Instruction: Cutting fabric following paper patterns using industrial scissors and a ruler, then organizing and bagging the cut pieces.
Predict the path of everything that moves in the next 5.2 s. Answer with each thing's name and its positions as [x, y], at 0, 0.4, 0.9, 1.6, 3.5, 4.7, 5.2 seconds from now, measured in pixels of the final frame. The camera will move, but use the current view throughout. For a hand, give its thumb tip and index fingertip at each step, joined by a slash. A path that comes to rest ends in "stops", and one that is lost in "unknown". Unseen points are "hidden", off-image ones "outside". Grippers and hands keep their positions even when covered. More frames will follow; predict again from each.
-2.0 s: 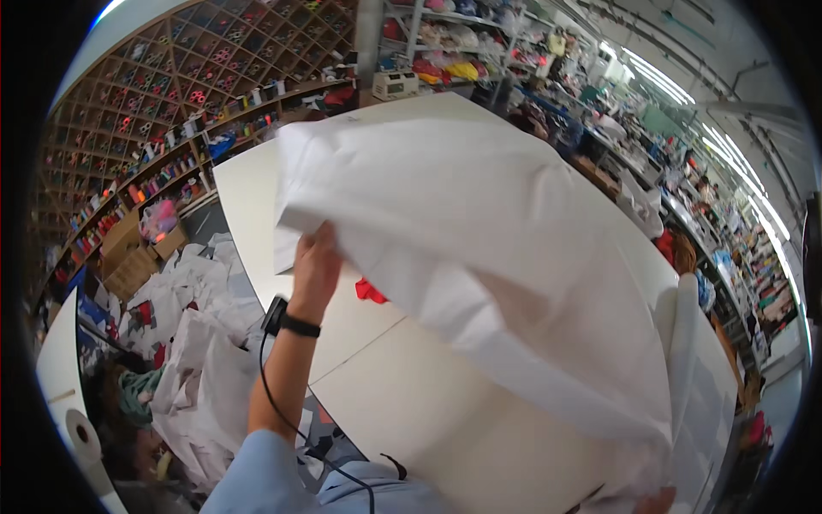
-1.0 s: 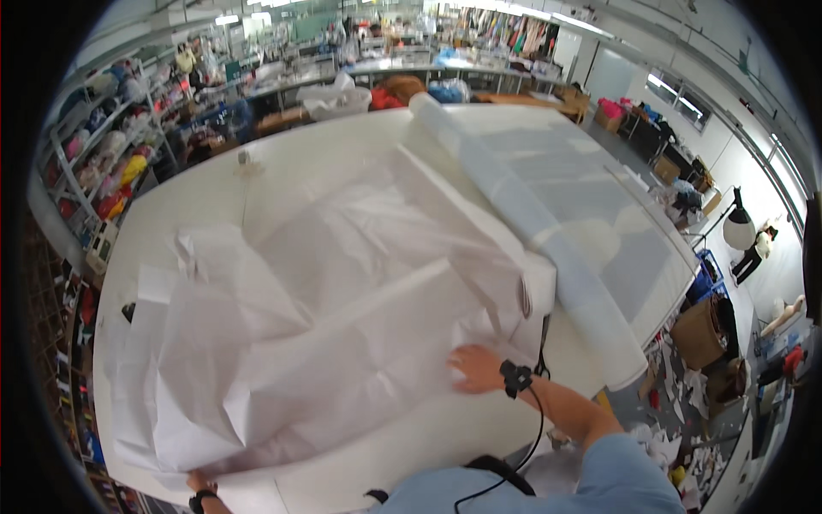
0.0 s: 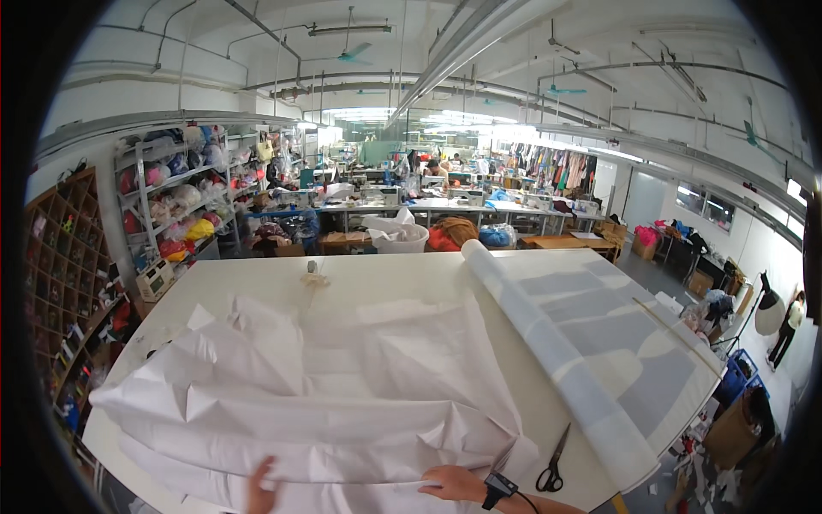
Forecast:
large white pattern paper sheet: [327, 405] [338, 423] [408, 439] [413, 431] [340, 463] [378, 456] [412, 447]
left hand: [279, 480]/[264, 456] outside/[373, 500] outside/[352, 509] outside/[377, 493] outside outside outside
right hand: [423, 490]/[426, 482] [486, 462]/[487, 441] [588, 433]/[591, 419] [587, 456]/[580, 450] outside/[529, 502] outside/[506, 490] [533, 511]/[532, 510]

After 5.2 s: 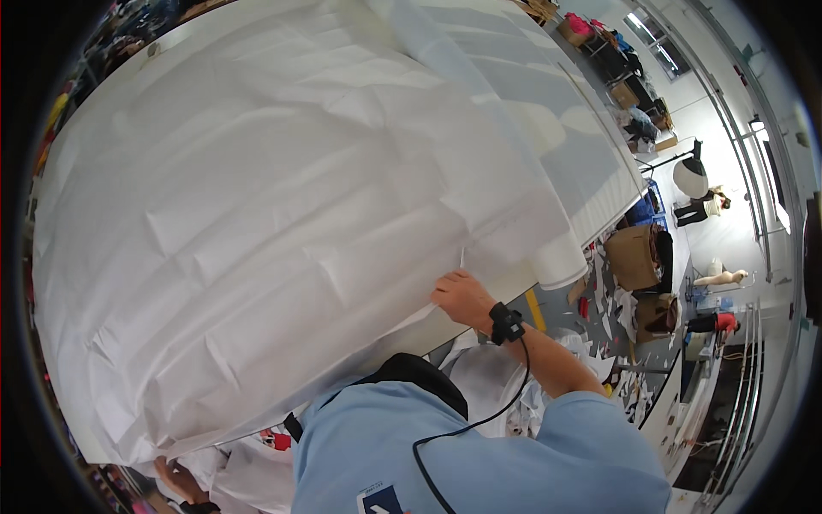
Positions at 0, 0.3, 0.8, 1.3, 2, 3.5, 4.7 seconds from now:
large white pattern paper sheet: [283, 218] [267, 214] [297, 246] [263, 245] [207, 111] [139, 205] [259, 132]
left hand: [172, 460]/[163, 452] [103, 442]/[95, 438] [119, 455]/[115, 453] [115, 456]/[111, 453] unknown
right hand: [443, 302]/[443, 300] [450, 302]/[447, 297] [468, 374]/[461, 369] [492, 307]/[487, 303] outside [540, 139]/[565, 104] [626, 83]/[627, 77]

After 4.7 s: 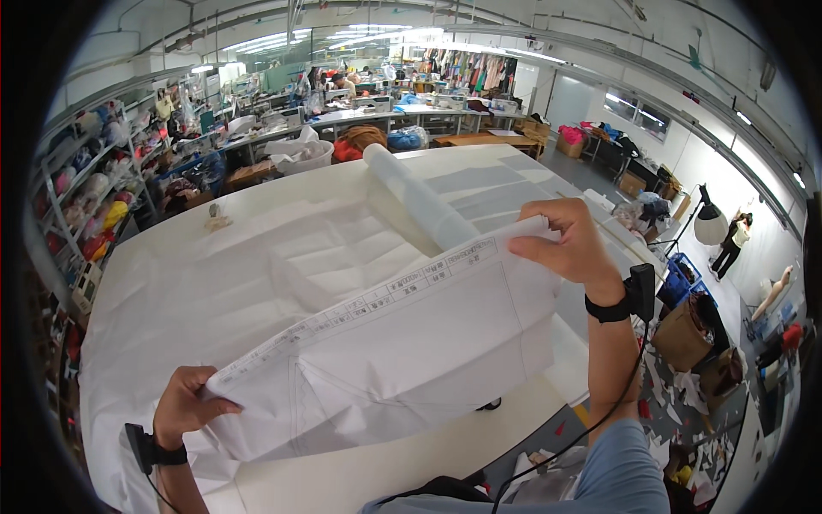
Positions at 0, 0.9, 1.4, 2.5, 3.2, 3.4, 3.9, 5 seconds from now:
large white pattern paper sheet: [321, 328] [287, 357] [299, 342] [295, 361] [341, 356] [344, 352] [330, 359] [350, 357]
left hand: [239, 414]/[234, 394] [272, 425]/[267, 418] [344, 425]/[364, 423] [359, 452]/[376, 412] [338, 445]/[346, 421] [336, 446]/[344, 421] [330, 434]/[336, 416] [326, 448]/[323, 431]
right hand: [511, 248]/[517, 239] [557, 193]/[556, 183] [530, 160]/[521, 151] [402, 396]/[382, 365] [518, 304]/[507, 285] [511, 304]/[500, 285] [517, 309]/[502, 291] [537, 278]/[536, 273]

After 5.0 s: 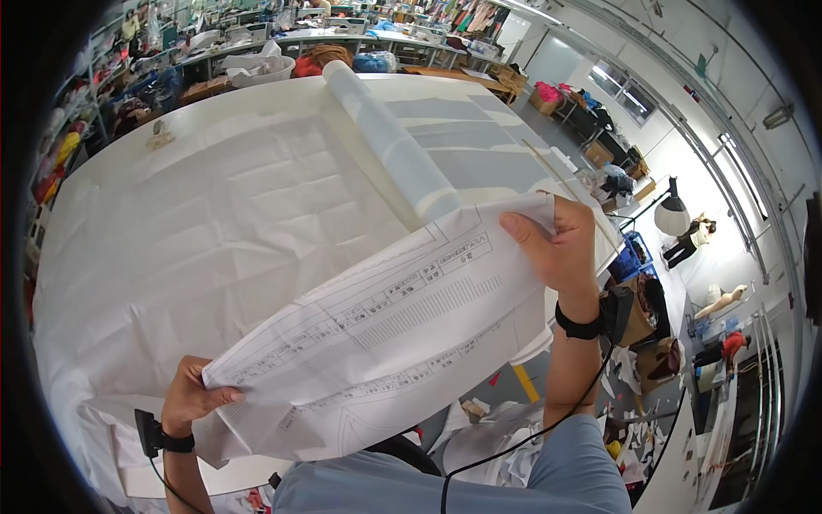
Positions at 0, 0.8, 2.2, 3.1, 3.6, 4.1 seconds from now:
large white pattern paper sheet: [263, 296] [255, 297] [213, 327] [200, 311] [213, 289] [222, 301]
left hand: [245, 401]/[242, 380] [241, 406]/[243, 378] [258, 415]/[261, 379] [215, 459]/[211, 427] [166, 393]/[159, 377] [150, 313]/[142, 336]
right hand: [503, 220]/[502, 214] [508, 218]/[506, 203] [536, 196]/[537, 192] [515, 202]/[511, 207] [492, 218]/[478, 215] [509, 199]/[503, 208]

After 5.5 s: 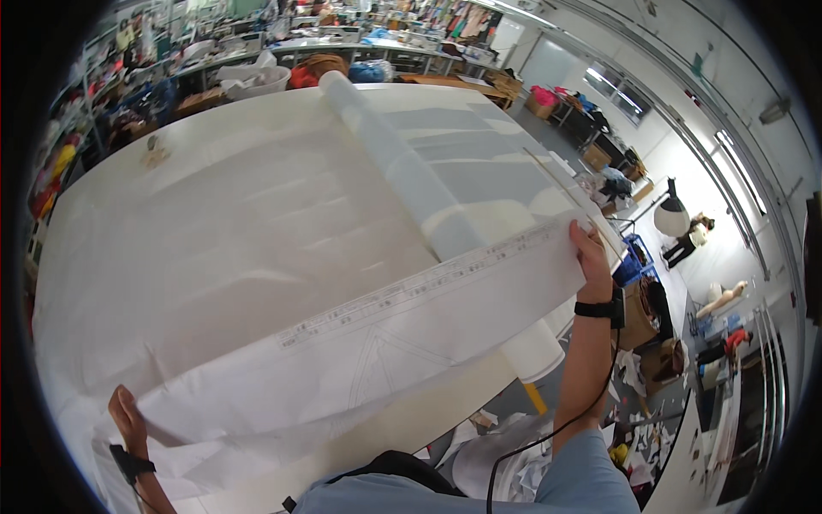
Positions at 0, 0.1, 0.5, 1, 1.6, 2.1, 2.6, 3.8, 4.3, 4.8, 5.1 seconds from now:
large white pattern paper sheet: [276, 308] [279, 308] [280, 306] [270, 309] [246, 328] [205, 331] [192, 200] [160, 317] [185, 338] [181, 378] [175, 401]
left hand: [119, 390]/[126, 406] [120, 389]/[126, 404] [118, 386]/[123, 400] [118, 389]/[125, 403] [124, 395]/[129, 411] [144, 437]/[136, 430] unknown
right hand: [574, 220]/[568, 218] [574, 222]/[570, 220] [572, 230]/[569, 225] [575, 235]/[576, 227] [574, 227]/[563, 227] [495, 224]/[496, 224] outside [330, 126]/[338, 114] [432, 371]/[430, 357] [441, 357]/[453, 341] [432, 357]/[450, 350]

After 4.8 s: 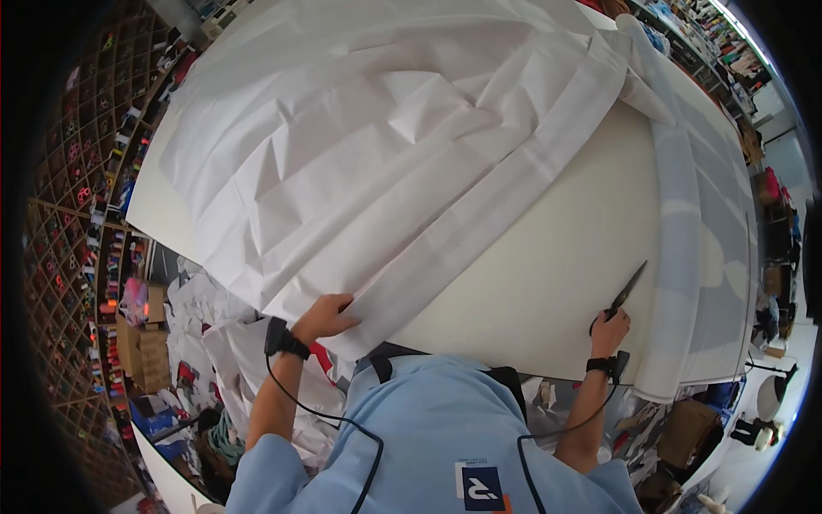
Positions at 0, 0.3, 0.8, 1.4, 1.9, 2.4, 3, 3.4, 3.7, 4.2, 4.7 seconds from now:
large white pattern paper sheet: [379, 154] [357, 168] [335, 193] [394, 158] [403, 122] [373, 149] [315, 179] [312, 230] [294, 222] [253, 263] [270, 273]
black-handled tailor's scissors: [618, 301] [609, 309] [538, 338] [560, 360] [443, 400] [384, 375] [362, 408] [361, 475] [316, 492] [243, 481] [224, 481]
left hand: [358, 322]/[351, 304] [349, 326]/[347, 324] [365, 287]/[375, 280] [348, 370]/[353, 358] [367, 332]/[378, 339] [376, 344]/[389, 352] [364, 361]/[376, 369] [328, 312]/[334, 305] [290, 253]/[293, 245] [313, 321]/[335, 306] [365, 371]/[382, 343]
right hand: [604, 312]/[621, 309] [597, 307]/[611, 313] [548, 323]/[546, 332] [558, 343]/[542, 339] [412, 378]/[413, 367] [360, 352]/[391, 353] [363, 374]/[382, 358] [382, 433]/[379, 414] [311, 492]/[327, 468] [244, 509]/[245, 472] [233, 513]/[220, 466]

